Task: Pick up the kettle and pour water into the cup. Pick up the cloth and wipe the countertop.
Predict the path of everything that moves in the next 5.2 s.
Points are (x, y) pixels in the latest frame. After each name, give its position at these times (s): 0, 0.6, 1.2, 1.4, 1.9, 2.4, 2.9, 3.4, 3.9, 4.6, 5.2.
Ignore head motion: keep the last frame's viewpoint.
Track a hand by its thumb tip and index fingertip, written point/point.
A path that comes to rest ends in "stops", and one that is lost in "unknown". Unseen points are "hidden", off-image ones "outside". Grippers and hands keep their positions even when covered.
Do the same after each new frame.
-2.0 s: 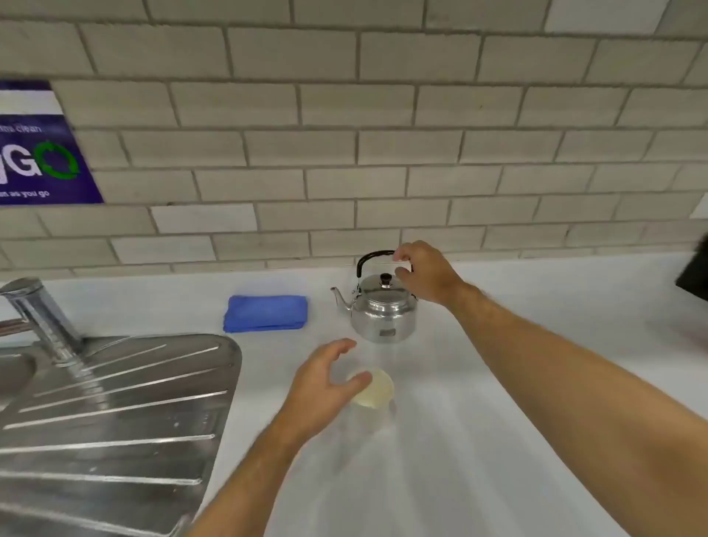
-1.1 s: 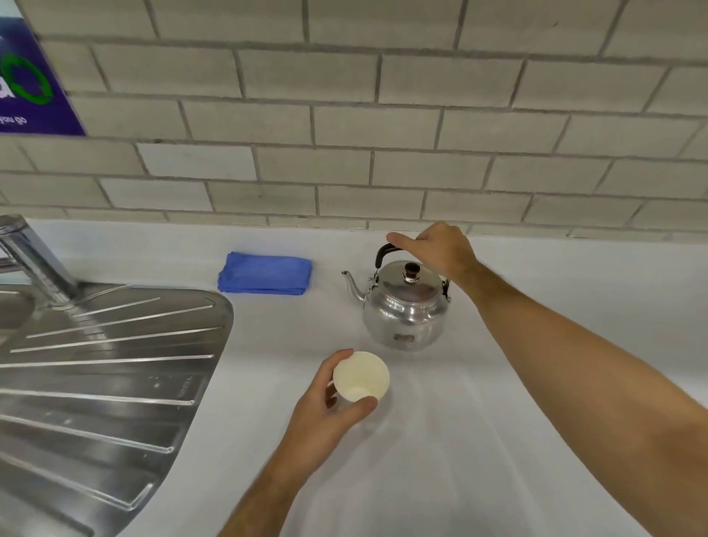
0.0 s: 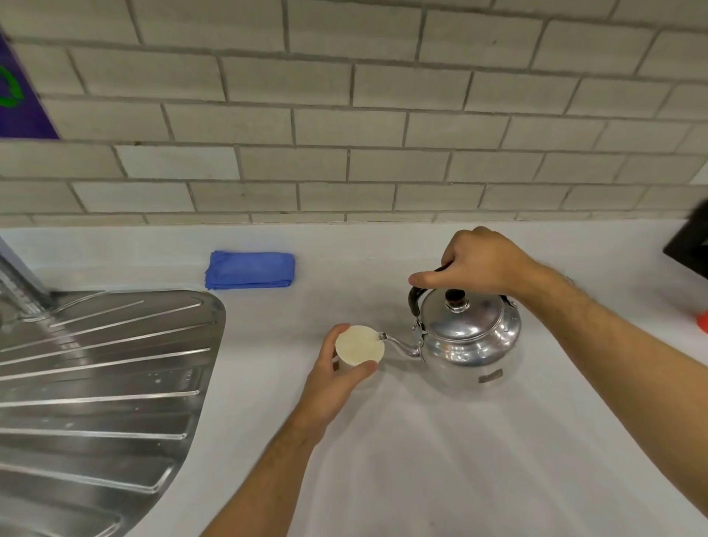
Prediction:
silver kettle with black handle: (469, 339) (473, 336) (475, 334) (476, 334) (479, 332) (480, 330) (470, 331) (455, 336) (419, 278) (405, 267) (406, 264)
left hand: (377, 362)/(354, 323) (377, 361)/(353, 323) (377, 361)/(355, 324) (377, 361)/(354, 323) (376, 361)/(354, 324) (376, 362)/(354, 324) (377, 360)/(354, 323) (375, 363)/(352, 323) (375, 363)/(350, 323) (371, 358)/(350, 320) (229, 291)/(227, 283)
right hand: (413, 284)/(475, 269) (412, 284)/(471, 271) (410, 285)/(470, 270) (410, 285)/(468, 269) (409, 285)/(468, 268) (408, 284)/(465, 265) (406, 284)/(463, 265) (419, 271)/(476, 261) (416, 210)/(445, 224) (399, 202)/(419, 219) (304, 259)/(311, 260)

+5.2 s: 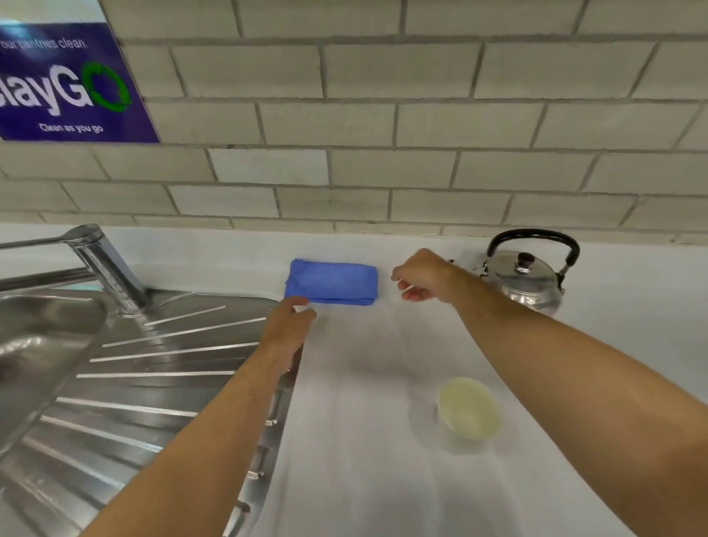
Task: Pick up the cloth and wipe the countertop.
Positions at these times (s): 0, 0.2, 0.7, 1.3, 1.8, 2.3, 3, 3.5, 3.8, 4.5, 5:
blue folded cloth: (332, 281) (332, 281) (330, 280) (321, 279) (329, 434) (367, 534) (329, 388) (324, 429) (332, 534) (581, 531) (562, 473)
left hand: (311, 310)/(308, 300) (304, 298)/(310, 288) (297, 284)/(294, 294) (279, 268)/(291, 262) (295, 442)/(300, 424) outside/(383, 505) (355, 391)/(364, 360) (338, 436)/(344, 391) outside/(351, 484) outside/(602, 488) (384, 462)/(379, 422)
right hand: (393, 279)/(400, 280) (373, 290)/(383, 287) (360, 282)/(370, 283) (357, 277)/(346, 268) (377, 435)/(370, 413) (462, 531)/(447, 504) (497, 511)/(498, 451) (498, 509)/(498, 451) (497, 510)/(497, 452) (646, 524)/(625, 481) (512, 457)/(549, 427)

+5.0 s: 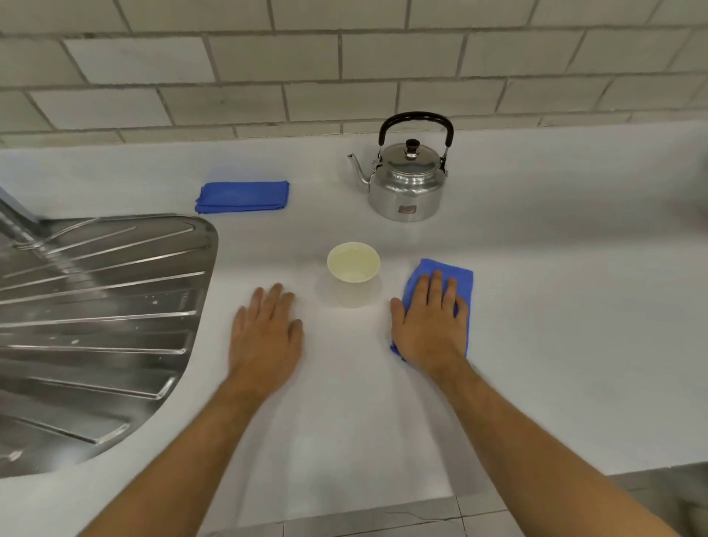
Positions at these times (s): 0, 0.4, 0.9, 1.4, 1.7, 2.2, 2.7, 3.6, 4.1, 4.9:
blue folded cloth: (435, 306) (412, 294) (459, 278) (421, 320) (456, 280) (490, 301) (358, 377) (254, 301) (296, 238) (325, 236)
left hand: (293, 321)/(289, 295) (295, 317)/(284, 283) (295, 316)/(284, 281) (294, 315)/(285, 280) (295, 315)/(284, 281) (296, 315)/(285, 281) (268, 325)/(271, 298) (276, 302)/(260, 272) (312, 243)/(312, 218) (328, 244)/(343, 221)
right hand: (398, 302)/(429, 278) (384, 296)/(388, 267) (437, 274)/(449, 251) (404, 329)/(394, 296) (439, 285)/(435, 257) (471, 300)/(474, 273) (322, 381)/(343, 334) (402, 286)/(410, 260) (401, 279)/(408, 252) (401, 275)/(407, 250)

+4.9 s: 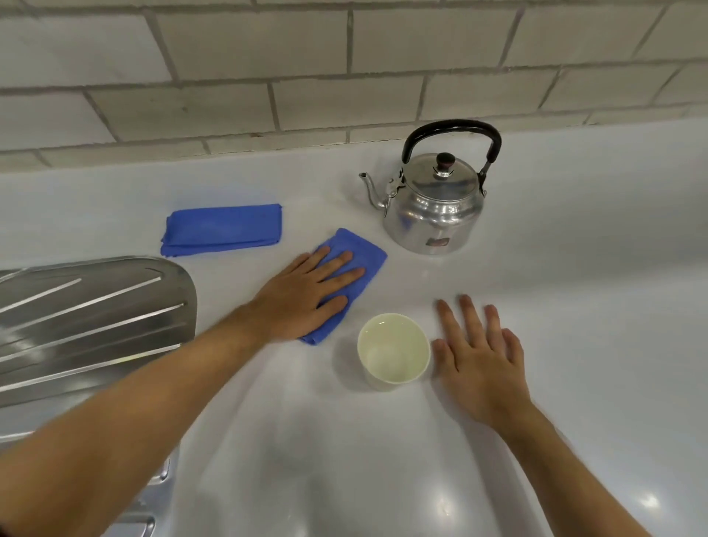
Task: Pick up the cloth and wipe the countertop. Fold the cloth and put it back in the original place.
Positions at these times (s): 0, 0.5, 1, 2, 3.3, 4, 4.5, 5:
blue folded cloth: (337, 283) (383, 296) (267, 326) (447, 489) (453, 323) (585, 417) (388, 502) (352, 536)
left hand: (343, 295)/(359, 263) (380, 319)/(407, 294) (284, 338)/(286, 296) (497, 524)/(470, 446) (327, 363)/(307, 318) (326, 424)/(305, 375) (315, 488)/(320, 494) outside
right hand: (443, 340)/(445, 299) (445, 339)/(445, 300) (445, 338)/(443, 300) (520, 363)/(502, 356) (443, 339)/(417, 309) (547, 425)/(559, 378) (340, 525)/(349, 444) (355, 476)/(333, 398)

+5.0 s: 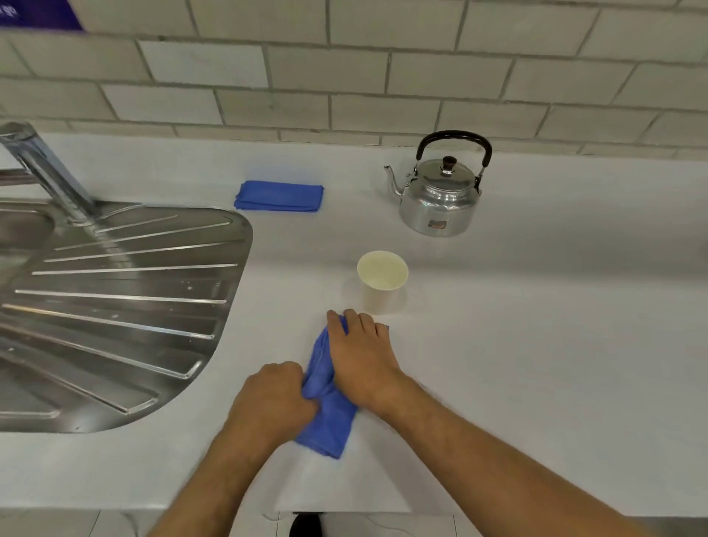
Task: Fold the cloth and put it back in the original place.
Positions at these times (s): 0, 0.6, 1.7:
blue folded cloth: (331, 393) (261, 250) (280, 189)
left hand: (313, 394)/(297, 398) (233, 253)/(230, 248) (242, 196)/(250, 187)
right hand: (341, 362)/(335, 305) (305, 230)/(303, 214) (314, 197)/(314, 192)

